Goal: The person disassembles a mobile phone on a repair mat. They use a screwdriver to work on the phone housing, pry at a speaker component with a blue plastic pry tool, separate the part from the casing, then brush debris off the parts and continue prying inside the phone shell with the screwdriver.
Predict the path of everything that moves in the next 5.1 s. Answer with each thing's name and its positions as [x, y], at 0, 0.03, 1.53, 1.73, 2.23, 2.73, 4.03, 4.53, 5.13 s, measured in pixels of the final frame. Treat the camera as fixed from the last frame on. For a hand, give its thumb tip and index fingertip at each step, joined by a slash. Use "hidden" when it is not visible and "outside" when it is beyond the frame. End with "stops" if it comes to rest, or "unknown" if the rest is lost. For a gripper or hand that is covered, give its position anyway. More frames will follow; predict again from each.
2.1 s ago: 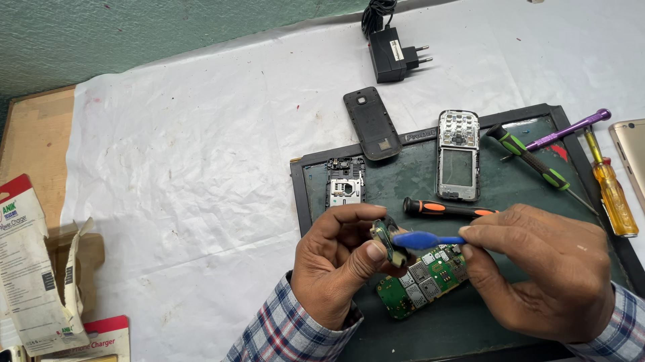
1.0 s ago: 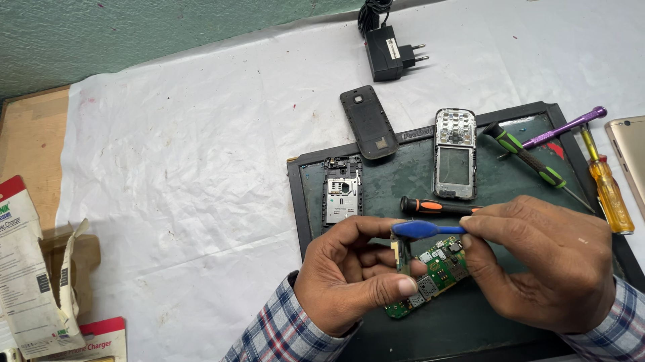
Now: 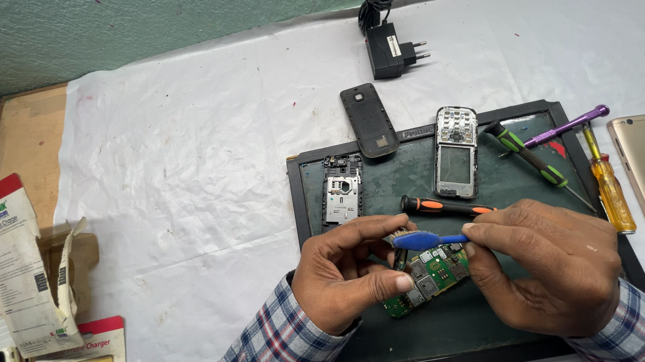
small blue cleaning brush: [432, 240] [433, 240] [459, 216] [457, 220] [462, 231] [445, 249] [430, 239] [429, 238] [422, 249]
small black phone speaker module: [399, 252] [399, 252] [426, 283] [438, 298] [438, 293] [416, 267] [394, 256] [395, 239] [399, 242]
left hand: [406, 281]/[403, 221] [406, 281]/[403, 222] [446, 310]/[420, 248] [446, 311]/[450, 269] [448, 335]/[430, 267] [438, 297]/[404, 239] [408, 274]/[394, 221] [400, 267]/[378, 198] [401, 269]/[381, 200]
right hand: [466, 238]/[471, 223] [466, 238]/[471, 223] [483, 223]/[492, 207] [483, 230]/[486, 211] [487, 238]/[489, 213] [473, 254]/[473, 234] [467, 245]/[466, 228] [465, 248]/[461, 229] [455, 253]/[455, 235]

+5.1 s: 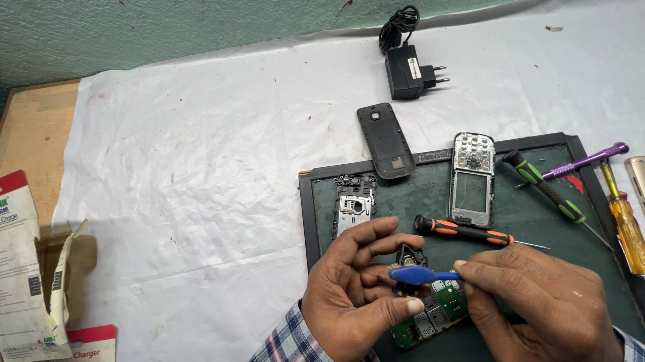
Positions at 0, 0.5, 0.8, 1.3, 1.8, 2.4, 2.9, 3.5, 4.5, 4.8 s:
small blue cleaning brush: [429, 276] [438, 254] [437, 259] [440, 257] [435, 269] [438, 256] [439, 249] [433, 271] [433, 272] [436, 264]
small black phone speaker module: [407, 267] [407, 269] [406, 270] [392, 258] [397, 261] [402, 264] [390, 255] [396, 260] [396, 263] [398, 268]
left hand: [409, 297]/[389, 222] [403, 291]/[401, 223] [401, 288]/[393, 218] [389, 279]/[379, 211] [397, 284]/[386, 215] [396, 285]/[387, 218] [386, 275]/[375, 212] [395, 283]/[384, 216] [402, 294]/[377, 210] [408, 301]/[380, 212]
right hand: [464, 283]/[465, 264] [470, 264]/[475, 249] [472, 272]/[472, 255] [478, 267]/[479, 247] [473, 276]/[474, 257] [470, 270]/[473, 248] [476, 268]/[477, 245] [471, 280]/[471, 260] [471, 279]/[472, 259] [472, 274]/[472, 252]

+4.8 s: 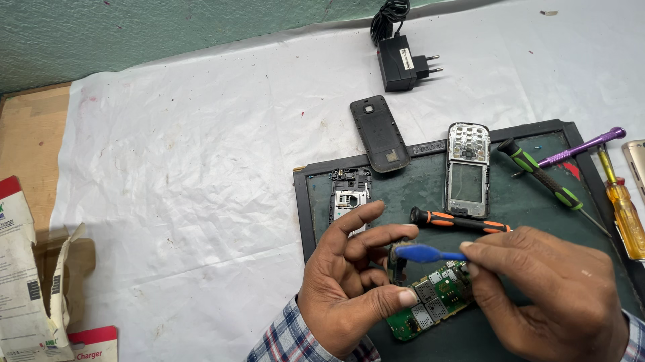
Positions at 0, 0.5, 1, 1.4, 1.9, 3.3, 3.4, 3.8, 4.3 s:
small blue cleaning brush: [434, 255] [424, 279] [427, 258] [426, 242] [429, 268] [425, 245] [419, 262] [415, 253] [423, 243]
small black phone speaker module: [396, 261] [394, 259] [395, 257] [394, 260] [395, 267] [399, 259] [395, 253] [395, 244] [394, 242]
left hand: [406, 293]/[377, 206] [404, 290]/[371, 203] [400, 284]/[377, 208] [383, 260]/[391, 223] [385, 266]/[396, 244] [402, 280]/[404, 217] [401, 275]/[402, 216] [400, 265]/[399, 207] [391, 256]/[395, 201]
right hand: [470, 265]/[470, 243] [463, 300]/[455, 276] [468, 270]/[467, 246] [463, 262]/[462, 241] [464, 281]/[462, 262] [461, 264]/[459, 245] [459, 280]/[456, 259] [456, 270]/[453, 254] [455, 265]/[452, 249]

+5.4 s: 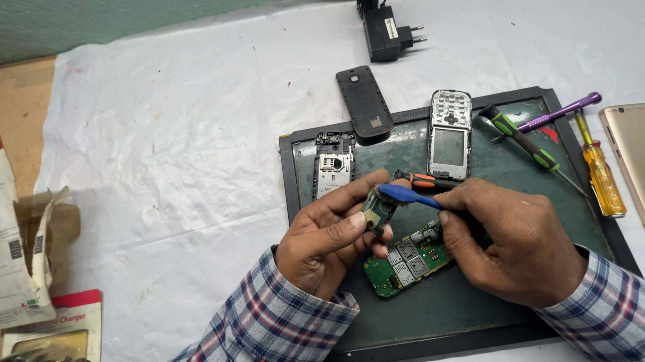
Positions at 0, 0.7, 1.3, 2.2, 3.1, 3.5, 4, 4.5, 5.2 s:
small blue cleaning brush: [413, 196] [413, 198] [413, 198] [413, 195] [410, 198] [410, 206] stops
left hand: [357, 214]/[381, 179] [363, 215]/[379, 174] [365, 216]/[383, 177] [367, 220]/[383, 178] [361, 220]/[378, 178] [372, 230]/[382, 177] stops

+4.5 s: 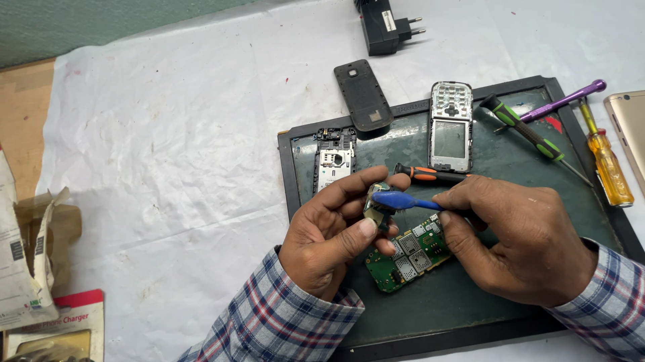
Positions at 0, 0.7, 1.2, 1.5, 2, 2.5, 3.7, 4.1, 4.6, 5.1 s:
small blue cleaning brush: [409, 202] [410, 206] [405, 207] [403, 209] [403, 208] [402, 205] [418, 193] [408, 211] [417, 196] [416, 210]
small black phone speaker module: [378, 207] [382, 207] [379, 211] [379, 213] [379, 212] [379, 210] [390, 209] [388, 205] [383, 207] [396, 226]
left hand: [369, 222]/[380, 170] [374, 224]/[382, 168] [371, 227]/[383, 173] [369, 229]/[382, 175] [369, 229]/[382, 174] [368, 228]/[379, 173] [378, 226]/[387, 175] [376, 223]/[384, 170] [373, 223]/[381, 170] [394, 243]/[404, 191]

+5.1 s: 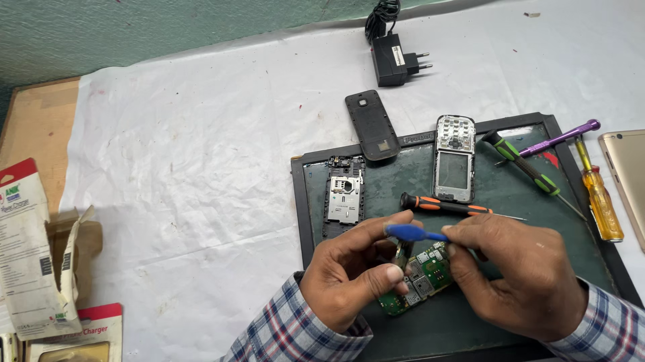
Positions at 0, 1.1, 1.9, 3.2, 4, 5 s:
small blue cleaning brush: [420, 234] [415, 252] [412, 243] [414, 251] [411, 241] [410, 244]
small black phone speaker module: [401, 249] [387, 239] [370, 232] [386, 251] [386, 248] [386, 244]
left hand: [399, 266]/[409, 215] [392, 266]/[371, 200] [383, 258]/[366, 201] [403, 284]/[389, 229] [394, 274]/[386, 215] [389, 271]/[381, 213]
right hand: [451, 248]/[452, 231] [449, 263]/[445, 246] [446, 259]/[443, 245] [449, 260]/[448, 245] [445, 259]/[443, 241] [442, 263]/[441, 245]

